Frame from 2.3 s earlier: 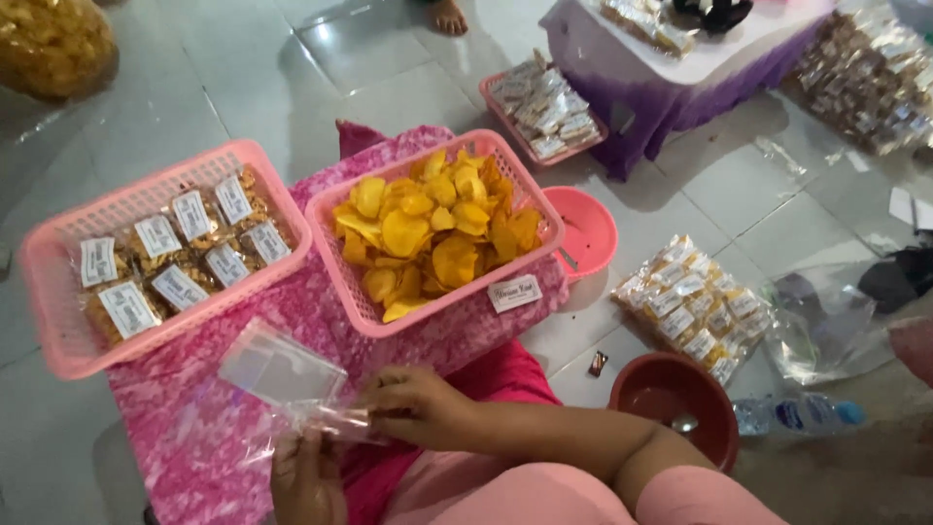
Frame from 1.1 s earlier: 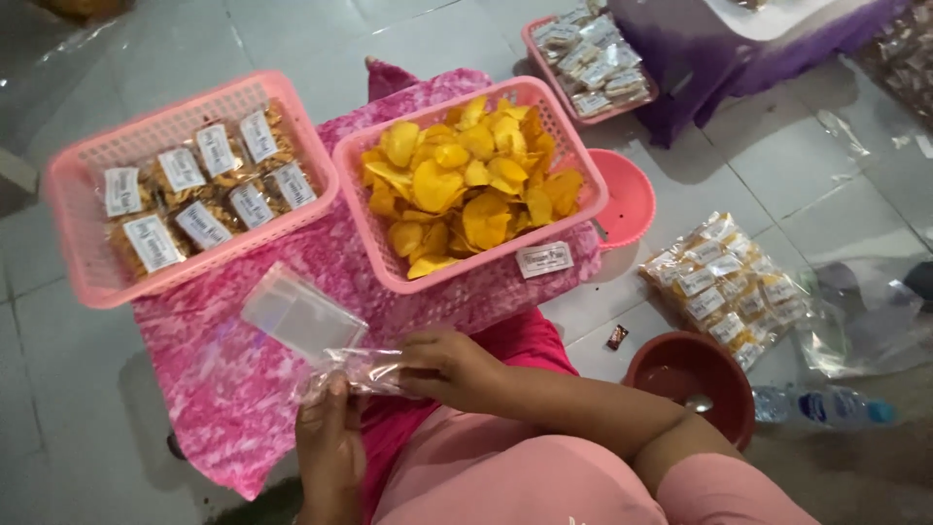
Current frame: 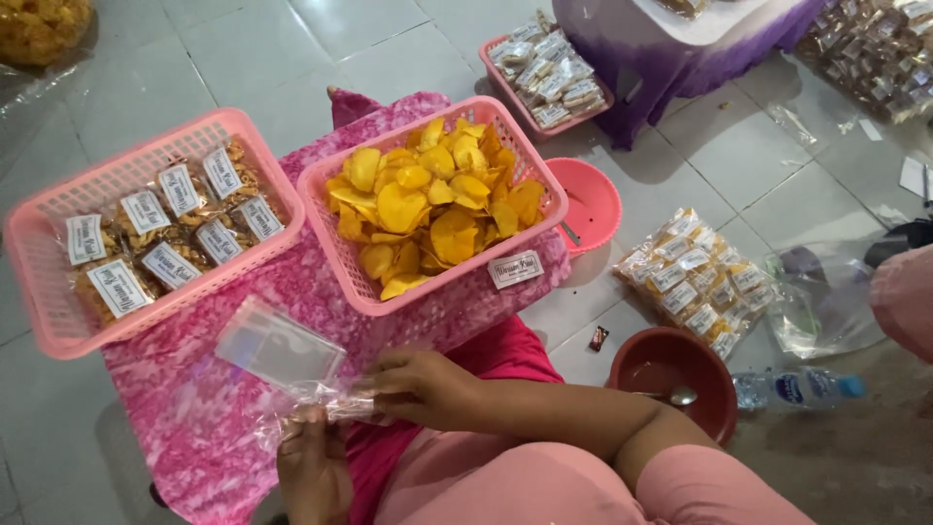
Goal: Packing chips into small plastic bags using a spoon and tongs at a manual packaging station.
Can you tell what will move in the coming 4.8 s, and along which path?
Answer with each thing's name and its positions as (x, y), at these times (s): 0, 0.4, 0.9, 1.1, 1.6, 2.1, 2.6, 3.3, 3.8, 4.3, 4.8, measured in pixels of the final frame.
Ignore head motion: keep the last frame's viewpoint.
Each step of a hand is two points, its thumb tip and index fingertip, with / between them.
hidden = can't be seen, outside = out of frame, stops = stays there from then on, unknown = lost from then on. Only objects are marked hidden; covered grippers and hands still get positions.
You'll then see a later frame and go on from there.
small clear plastic bag: (324, 407) (320, 405) (319, 405) (320, 407) (317, 412) (331, 404) (331, 402) (331, 400) (339, 397) (354, 398) (348, 397)
left hand: (314, 415)/(325, 411) (322, 412)/(334, 403) (320, 415)/(333, 405) (321, 413)/(332, 409) (313, 414)/(327, 406) (321, 419)/(326, 407) (322, 415)/(337, 407) (307, 403)/(297, 393) (274, 421)/(295, 406) (314, 440)/(285, 406) (327, 414)/(310, 388)
right hand: (383, 409)/(357, 393) (379, 409)/(357, 392) (378, 411)/(357, 397) (380, 413)/(355, 398) (379, 415)/(359, 404) (381, 407)/(367, 395) (386, 403)/(362, 393) (384, 387)/(368, 384) (374, 417)/(363, 408) (392, 373)/(365, 378) (400, 387)/(395, 390)

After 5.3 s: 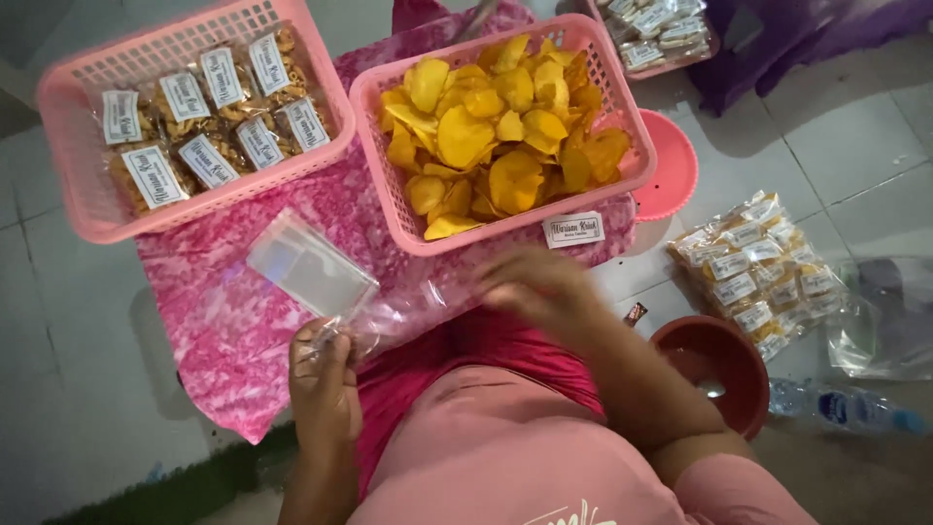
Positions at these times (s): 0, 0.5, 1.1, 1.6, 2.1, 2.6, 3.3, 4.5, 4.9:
small clear plastic bag: (391, 318) (376, 303) (332, 261) (337, 265) (342, 275) (323, 307) (347, 277) (373, 264) (366, 257)
metal tongs: (475, 20) (475, 20) (475, 20) outside (743, 62) (676, 178) (722, 142) (542, 187) (573, 170)
large round yellow chip: (464, 137) (464, 137) (464, 137) (464, 137) (464, 137) (464, 137) (464, 137) (464, 137) (486, 152)
left hand: (340, 343)/(329, 320) (322, 308)/(318, 275) (280, 251)/(289, 236) (285, 259)/(291, 242) (290, 284)/(297, 260) (273, 324)/(281, 301) (302, 307)/(300, 269) (334, 287)/(334, 259) (338, 286)/(348, 269)
right hand: (498, 297)/(491, 292) (673, 53)/(668, 44) (546, 29)/(522, 4) (570, 6)/outside (785, 74)/(763, 47) (759, 160)/(718, 158) (760, 185)/(724, 152) (540, 177)/(570, 177) (608, 171)/(626, 158)

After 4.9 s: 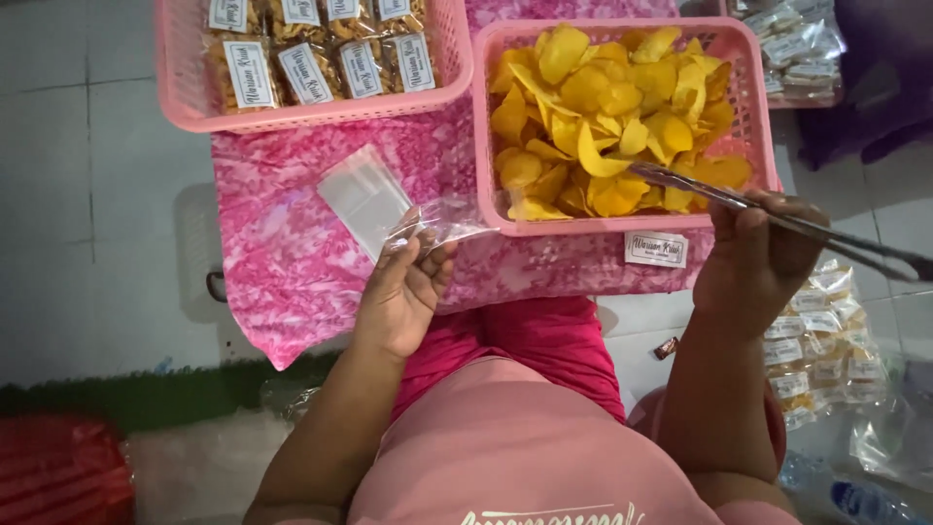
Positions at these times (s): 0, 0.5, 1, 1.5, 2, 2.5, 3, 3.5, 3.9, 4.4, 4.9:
small clear plastic bag: (445, 226) (448, 212) (481, 251) (532, 271) (548, 279) (564, 285) (571, 302) (522, 277) (529, 270) (535, 267) (487, 264)
metal tongs: (780, 219) (719, 262) (682, 284) (675, 290) (681, 246) (662, 267) (677, 271) (659, 275) (637, 277) (663, 301) (669, 316)
large round yellow chip: (601, 153) (567, 183) (548, 159) stops
left hand: (409, 247)/(422, 232) (417, 244)/(412, 213) (427, 252)/(442, 230) (470, 269)/(488, 243) (504, 303)/(500, 263) (513, 309)/(517, 290) (525, 340)/(523, 311) (452, 280)/(459, 264) (485, 296)/(443, 231) (461, 292)/(440, 237) (454, 274)/(468, 257)
right hand: (744, 217)/(772, 209) (674, 244)/(699, 257) (642, 258)/(660, 265) (634, 267)/(647, 267) (627, 310)/(636, 280) (609, 288)/(633, 296) (611, 295)/(648, 314) (590, 301)/(606, 262) (565, 312)/(610, 215) (575, 308)/(615, 243) (625, 322)/(615, 275)

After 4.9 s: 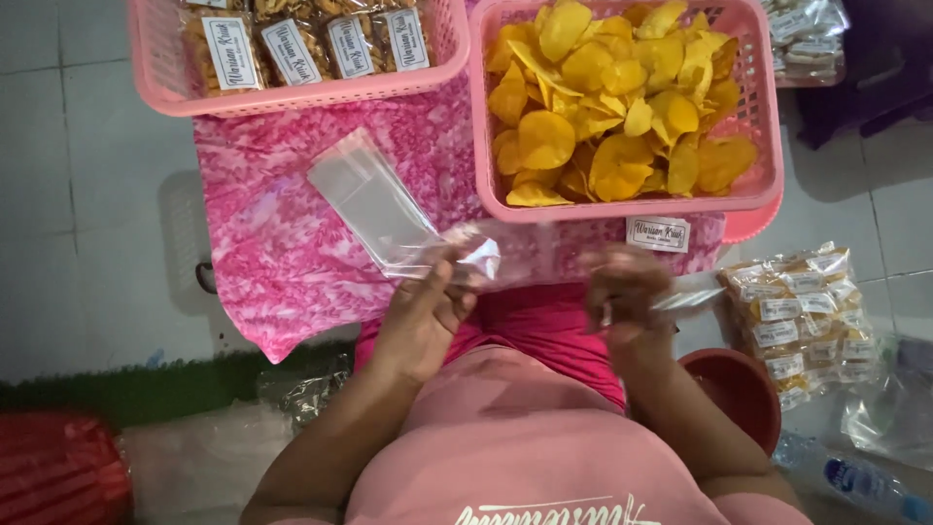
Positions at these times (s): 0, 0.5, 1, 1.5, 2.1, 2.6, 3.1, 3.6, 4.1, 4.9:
small clear plastic bag: (478, 255) (419, 232) (424, 232) (436, 219) (467, 192) (487, 182) (481, 167) (472, 150) (493, 142) (514, 166)
metal tongs: (663, 305) (787, 231) (697, 166) (729, 183) (727, 183) (731, 182) (735, 203) (680, 252) (655, 284) (563, 283)
large round yellow chip: (545, 140) (545, 140) (537, 150) (555, 173) (549, 175) (547, 176) (541, 174) (511, 165) (524, 154) (498, 143)
left hand: (444, 266)/(458, 249) (388, 251)/(401, 223) (394, 250)/(404, 223) (420, 240)/(420, 208) (436, 225)/(445, 205) (458, 196)/(464, 180) (492, 187)/(493, 183) (507, 170)/(501, 164) (527, 181)/(502, 174) (494, 174)/(539, 151)
right hand: (619, 312)/(609, 264) (755, 228)/(791, 216) (698, 174)/(733, 159) (775, 185)/(777, 184) (774, 188)/(773, 180) (781, 184)/(778, 181) (774, 220)/(783, 202) (680, 255)/(721, 263) (644, 327)/(690, 326) (572, 332)/(566, 328)

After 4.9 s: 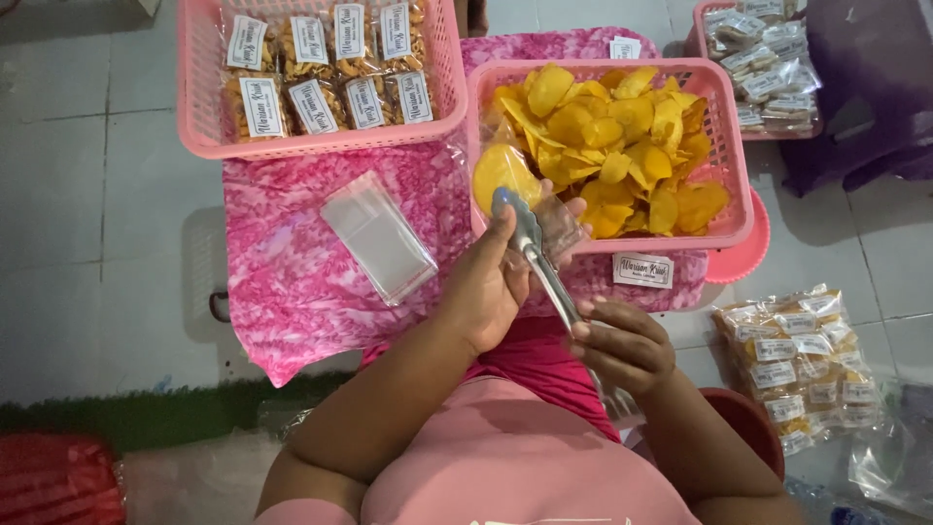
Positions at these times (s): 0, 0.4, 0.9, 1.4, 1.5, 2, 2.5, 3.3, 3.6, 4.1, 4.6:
small clear plastic bag: (518, 197) (516, 210) (523, 216) (504, 236) (487, 232) (438, 220) (448, 223) (465, 220) (466, 219) (467, 215) (480, 219)
metal tongs: (566, 306) (566, 318) (585, 310) (569, 323) (577, 333) (715, 277) (670, 265) (723, 259) (715, 261) (669, 252) (643, 254)
large round yellow chip: (503, 178) (499, 192) (494, 195) (482, 211) (468, 210) (416, 207) (423, 210) (432, 208) (433, 208) (433, 207) (444, 210)
darker yellow chip: (605, 207) (605, 207) (605, 207) (605, 207) (605, 207) (605, 207) (605, 207) (596, 205) (575, 234) (556, 232) (521, 233)
left hand: (500, 204)/(540, 184) (473, 195)/(500, 199) (459, 208)/(502, 231) (449, 204)/(486, 202) (436, 199)/(471, 196) (395, 213)/(419, 194) (401, 211)/(424, 201) (413, 217)/(437, 203) (414, 217)/(440, 205) (414, 216)/(423, 194) (427, 217)/(438, 196)
right hand: (575, 353)/(569, 349) (580, 353)/(572, 353) (591, 348)/(593, 344) (586, 349)/(576, 351) (587, 364)/(582, 366) (699, 298)/(742, 295) (652, 275)/(677, 275) (734, 279)/(757, 268) (754, 268)/(755, 263) (717, 260)/(706, 255) (692, 258)/(687, 258)

